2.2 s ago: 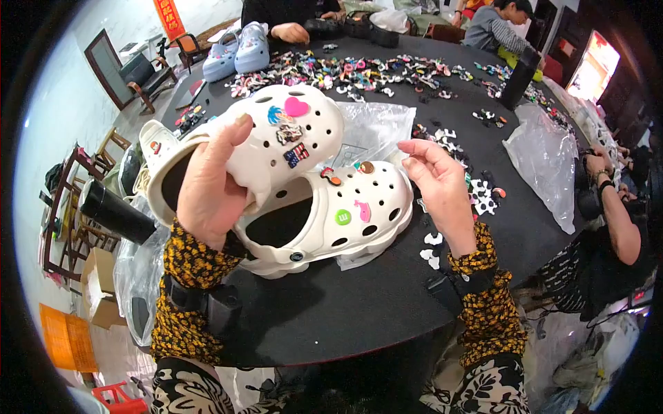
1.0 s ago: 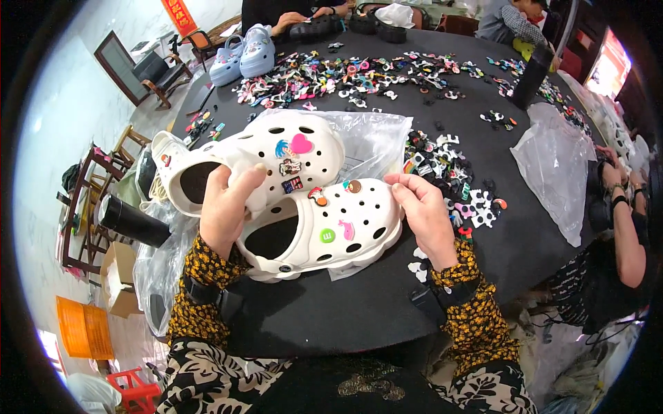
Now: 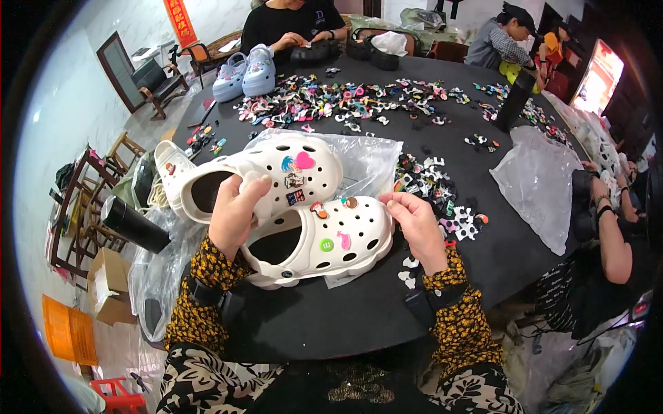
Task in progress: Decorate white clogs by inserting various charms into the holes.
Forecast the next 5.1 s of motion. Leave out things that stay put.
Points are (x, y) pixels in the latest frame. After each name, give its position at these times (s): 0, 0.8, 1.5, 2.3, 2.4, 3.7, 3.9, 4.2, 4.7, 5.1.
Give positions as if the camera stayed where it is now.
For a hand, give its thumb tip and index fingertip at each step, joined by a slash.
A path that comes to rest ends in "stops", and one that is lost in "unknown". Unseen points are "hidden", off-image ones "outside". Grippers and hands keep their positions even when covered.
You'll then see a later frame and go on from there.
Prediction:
white clog with pink heart and flag charms: (264, 176) (263, 176) (261, 178) (261, 181) (262, 180) (262, 180) (262, 181) (271, 183) (297, 194) (301, 196)
left hand: (263, 175)/(270, 174) (271, 181)/(277, 181) (275, 181)/(280, 182) (277, 182)/(280, 184) (277, 182)/(280, 185) (287, 199)/(286, 177) (288, 208)/(290, 180) (287, 219)/(294, 196) (295, 217)/(298, 200) (299, 221)/(299, 206)
right hand: (389, 201)/(379, 200) (391, 203)/(381, 200) (394, 203)/(384, 200) (395, 204)/(385, 201) (395, 204)/(385, 201) (395, 203)/(386, 201) (394, 204)/(384, 202) (389, 205)/(380, 202) (384, 203)/(376, 198) (364, 228)/(371, 187)

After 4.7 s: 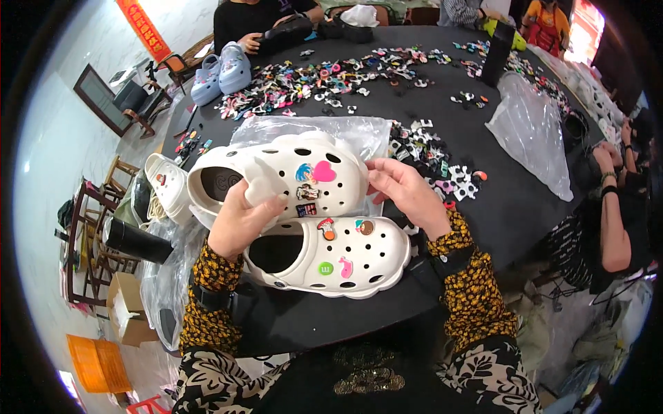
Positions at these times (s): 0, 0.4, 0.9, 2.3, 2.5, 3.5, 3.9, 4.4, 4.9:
white clog with pink heart and flag charms: (280, 178) (284, 179) (310, 176) (309, 176) (309, 176) (309, 176) (306, 179) (307, 180) (300, 171)
clear plastic shoe bag: (331, 132) (331, 132) (331, 132) (331, 132) (331, 132) (331, 132) (331, 132) (307, 146) (316, 134)
left hand: (281, 201)/(282, 184) (286, 204)/(285, 189) (287, 221)/(276, 187) (290, 232)/(286, 184) (289, 232)/(293, 200) (262, 230)/(260, 192) (265, 226)/(258, 212) (273, 227)/(261, 208) (263, 203)/(254, 201)
right hand: (370, 172)/(363, 169) (352, 201)/(356, 158) (365, 175)/(369, 155) (410, 140)/(390, 150) (407, 140)/(389, 153) (407, 136)/(388, 150) (404, 137)/(388, 150) (381, 152)/(379, 148) (369, 164)/(375, 152)

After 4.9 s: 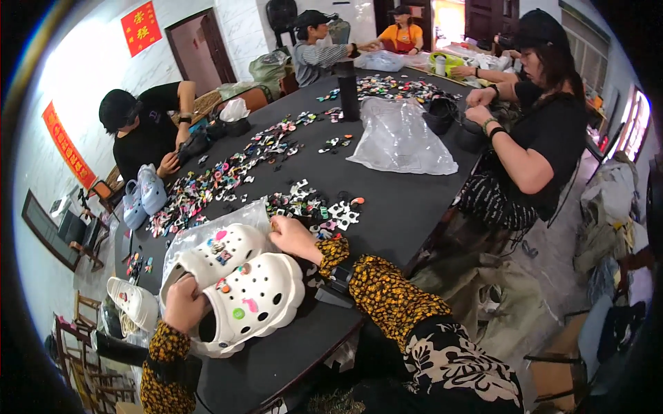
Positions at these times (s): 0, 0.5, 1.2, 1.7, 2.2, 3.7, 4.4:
white clog with pink heart and flag charms: (215, 259) (176, 279) (208, 265) (241, 250) (256, 258) (262, 172) (325, 155)
white clog with green M and pink whale charms: (249, 304) (210, 338) (249, 334) (281, 313) (297, 326) (302, 195) (335, 144)
clear plastic shoe bag: (218, 228) (250, 235) (375, 185) (367, 236) (388, 237) (412, 110) (397, 150)
left hand: (200, 292)/(193, 293) (169, 332)/(166, 320) (190, 327)/(187, 316) (220, 305)/(217, 295) (228, 314)/(227, 303) (260, 199)/(266, 201) (306, 140)/(312, 140)
right hand: (269, 235)/(272, 224) (276, 208)/(278, 206) (427, 110)/(424, 108) (421, 253)/(406, 222) (437, 247)/(423, 240) (393, 54)/(389, 56) (384, 106)/(371, 99)

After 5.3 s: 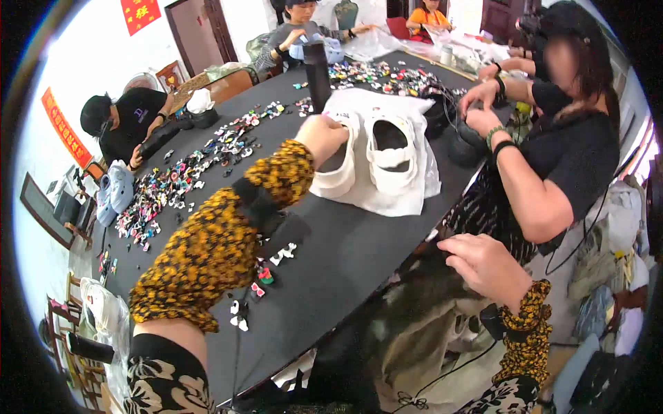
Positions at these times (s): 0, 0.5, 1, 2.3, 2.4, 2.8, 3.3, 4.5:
left hand: (345, 133)/(340, 139) (190, 262)/(196, 259) (169, 320)/(175, 315) (245, 402)/(204, 363) (244, 400)/(204, 363) (243, 397)/(204, 363) (248, 393)/(208, 362) (187, 412)/(166, 372)
right hand: (453, 261)/(446, 246) (485, 325)/(484, 315) (405, 333)/(403, 329) (444, 304)/(452, 296) (443, 303)/(451, 296) (444, 303)/(451, 297) (465, 308)/(470, 303) unknown

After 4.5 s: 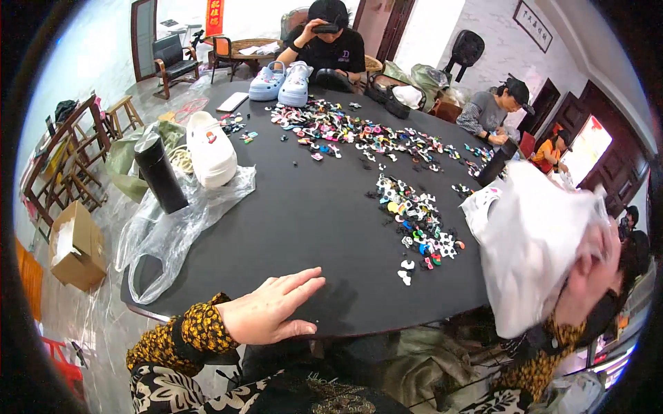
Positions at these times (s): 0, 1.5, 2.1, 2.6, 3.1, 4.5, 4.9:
clear plastic shoe bag: (539, 248) (316, 253) (322, 232) (333, 236) (339, 234) (347, 220) (345, 211)
white clog with green charms and red bow: hidden (288, 239) (288, 239) (314, 240) (308, 228) (335, 254) (377, 252)
white clog with yellow sun charm: hidden (354, 217) (354, 217) (356, 195) (357, 189) (355, 187) (389, 187)
left hand: (312, 333)/(318, 281) (285, 299)/(307, 205) (312, 243)/(312, 234) (318, 194)/(314, 190) (284, 175)/(278, 180) (294, 122)/(298, 137) (273, 119)/(276, 128)
right hand: (610, 224)/(607, 237) (372, 343)/(349, 324) (386, 263)/(379, 231) (372, 239)/(366, 217) (359, 233)/(362, 194) (391, 249)/(381, 231) (420, 249)/(411, 228)

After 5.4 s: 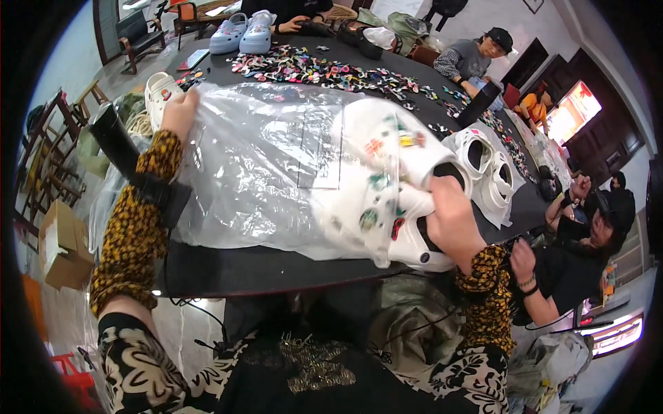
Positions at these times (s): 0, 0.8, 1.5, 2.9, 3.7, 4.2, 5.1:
clear plastic shoe bag: (285, 171) (295, 164) (283, 192) stops
white clog with green charms and red bow: (383, 223) (433, 162) (284, 175) (267, 162) (274, 145) stops
white clog with yellow sun charm: (399, 150) (475, 120) (338, 138) (342, 185) (342, 185) (336, 187) (319, 187)
left hand: (199, 87)/(201, 99) (301, 234)/(326, 211) (262, 190)/(253, 161) (251, 146)/(269, 132) (260, 143)/(266, 126) (305, 178)/(293, 171) (273, 183)/(282, 166)
right hand: (435, 205)/(426, 179) (464, 164)/(468, 147) (324, 161)/(327, 150) (345, 156)/(340, 137) (352, 187)/(361, 154) (336, 190)/(344, 158) (361, 129)/(350, 129)

